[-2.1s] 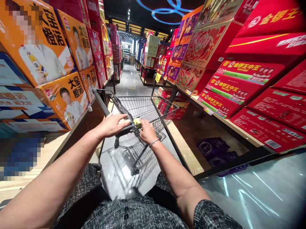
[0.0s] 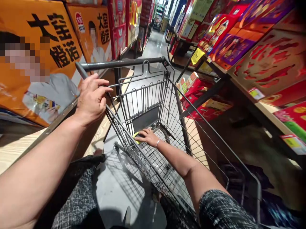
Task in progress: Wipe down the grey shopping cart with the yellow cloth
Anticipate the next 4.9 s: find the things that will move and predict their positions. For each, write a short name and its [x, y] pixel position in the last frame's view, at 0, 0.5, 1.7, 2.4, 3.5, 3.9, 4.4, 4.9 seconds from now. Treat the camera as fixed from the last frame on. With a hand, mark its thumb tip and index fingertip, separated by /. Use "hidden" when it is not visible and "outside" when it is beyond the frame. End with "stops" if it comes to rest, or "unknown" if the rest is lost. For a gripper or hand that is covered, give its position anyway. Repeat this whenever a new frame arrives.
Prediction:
grey shopping cart: [160, 140] [161, 136] [153, 134] [154, 132] [156, 140] [155, 138] [154, 136] [152, 138]
yellow cloth: [137, 137] [144, 97] [165, 99] [149, 134] [138, 142] [138, 141] [142, 141] [181, 103]
left hand: [104, 96]/[112, 90] [129, 111]/[126, 89] [130, 105]/[130, 95] [132, 99]/[129, 91] [133, 102]/[132, 94] [133, 101]/[131, 93] [133, 102]/[132, 96] [134, 100]/[134, 94]
right hand: [142, 137]/[135, 137] [147, 100]/[143, 93] [171, 102]/[167, 96] [152, 141]/[150, 133] [143, 149]/[137, 142] [140, 147]/[143, 136] [148, 146]/[141, 141] [179, 114]/[175, 107]

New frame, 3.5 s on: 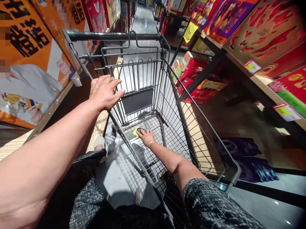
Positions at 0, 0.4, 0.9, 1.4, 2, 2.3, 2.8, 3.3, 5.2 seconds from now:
grey shopping cart: [153, 127] [152, 125] [151, 123] [149, 126] [150, 126] [149, 126] [149, 126] [146, 120] [142, 124]
yellow cloth: [137, 132] [137, 132] [140, 131] [175, 86] [162, 129] [154, 127] [128, 122] [174, 134] hidden
left hand: [124, 90]/[121, 82] [123, 89]/[120, 81] [124, 90]/[122, 84] [124, 88]/[124, 81] [131, 99]/[129, 98] [130, 96]/[128, 98] [130, 92]/[131, 93] [137, 109]/[139, 108] [137, 107]/[136, 108]
right hand: [142, 138]/[136, 132] [139, 137]/[141, 126] [147, 135]/[140, 131] [174, 98]/[169, 91] [165, 136]/[160, 129] unknown

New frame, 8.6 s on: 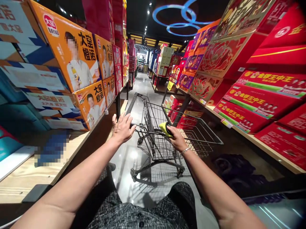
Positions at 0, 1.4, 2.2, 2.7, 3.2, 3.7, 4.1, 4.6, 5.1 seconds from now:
grey shopping cart: [171, 130] [150, 130] [154, 128] [151, 127] [149, 126] [151, 128] [149, 125] stops
yellow cloth: [165, 128] [136, 136] [125, 131] [132, 127] [147, 126] [120, 128] [142, 148] [135, 126] [148, 148]
left hand: [136, 125]/[136, 119] [106, 127]/[118, 133] [120, 130]/[118, 117] [115, 136]/[119, 124] [120, 136]/[118, 127] [114, 129]/[113, 126] [110, 127]/[109, 123] [129, 130]/[132, 118] [130, 136]/[131, 126]
right hand: [168, 136]/[165, 126] [140, 144]/[134, 143] [127, 142]/[120, 140] [136, 139]/[131, 127] [155, 132]/[148, 127] [127, 138]/[119, 133] [141, 153]/[137, 154] [139, 135]/[134, 134] [148, 153]/[146, 154]

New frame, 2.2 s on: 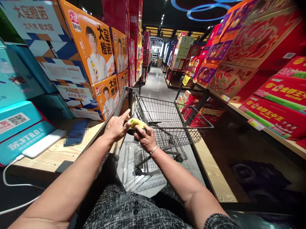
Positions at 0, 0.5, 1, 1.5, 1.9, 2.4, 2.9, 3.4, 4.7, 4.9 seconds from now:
grey shopping cart: [165, 123] [162, 122] [160, 121] [162, 122] [160, 119] [160, 119] [159, 118] [158, 121] [157, 118] [156, 117]
yellow cloth: [136, 124] [143, 120] [158, 121] [131, 121] [151, 142] [146, 121] [158, 143] [155, 118] [175, 123] [171, 121]
left hand: [131, 121]/[130, 109] [127, 128]/[131, 116] [131, 128]/[130, 119] [126, 121]/[125, 118] [123, 119]/[122, 115] [140, 124]/[143, 112] [140, 129]/[142, 120] [141, 128]/[140, 120] [152, 129]/[151, 121] [150, 127]/[150, 121]
right hand: [137, 135]/[131, 132] [147, 133]/[142, 121] [166, 128]/[159, 122] [137, 131]/[131, 126] [150, 147]/[147, 148] [149, 129]/[144, 128] [158, 148]/[155, 148] [161, 126]/[156, 119] [178, 130]/[175, 123] [174, 130]/[169, 122]

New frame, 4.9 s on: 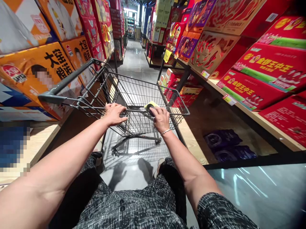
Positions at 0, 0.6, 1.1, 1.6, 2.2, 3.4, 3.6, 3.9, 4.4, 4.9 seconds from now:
grey shopping cart: [133, 105] [138, 107] [138, 106] [138, 106] [136, 104] [144, 105] [144, 105] [144, 107] [141, 106] [138, 111]
yellow cloth: [151, 107] [155, 132] [164, 125] [163, 111] [174, 111] [161, 142] [162, 137] [166, 134] [146, 132] [164, 142]
left hand: [127, 118]/[126, 111] [129, 121]/[131, 114] [131, 122]/[134, 114] [134, 121]/[136, 114] [133, 116]/[133, 109] [143, 120]/[150, 111] [142, 120]/[149, 111] [140, 120]/[147, 112] [137, 122]/[141, 112] [136, 131]/[143, 120]
right hand: [155, 117]/[149, 108] [156, 137]/[152, 137] [169, 129]/[164, 127] [171, 117]/[165, 108] [180, 116]/[177, 111] [158, 147]/[155, 145] [161, 144]/[158, 142] [167, 144]/[161, 139] [150, 143]/[143, 136] [176, 154]/[164, 142]

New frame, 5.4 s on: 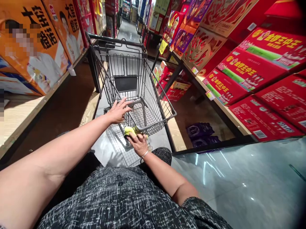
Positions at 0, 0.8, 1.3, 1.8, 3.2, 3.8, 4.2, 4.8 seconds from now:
grey shopping cart: [131, 95] [132, 94] [130, 95] [130, 95] [127, 96] [125, 96] [123, 96] [122, 97]
yellow cloth: [131, 132] [130, 125] [147, 117] [120, 123] [128, 137] [131, 112] [113, 109] [132, 112]
left hand: [121, 116]/[132, 111] [117, 109]/[121, 106] [115, 101]/[116, 116] [116, 106]/[122, 117] [116, 114]/[117, 113] [110, 110]/[113, 106] [106, 107]/[110, 108] [118, 110]/[122, 110]
right hand: [131, 143]/[125, 139] [130, 134]/[124, 131] [155, 124]/[148, 119] [126, 132]/[118, 130] [126, 144]/[122, 142] [136, 123]/[128, 118] [115, 119]/[109, 114] [137, 122]/[133, 111]

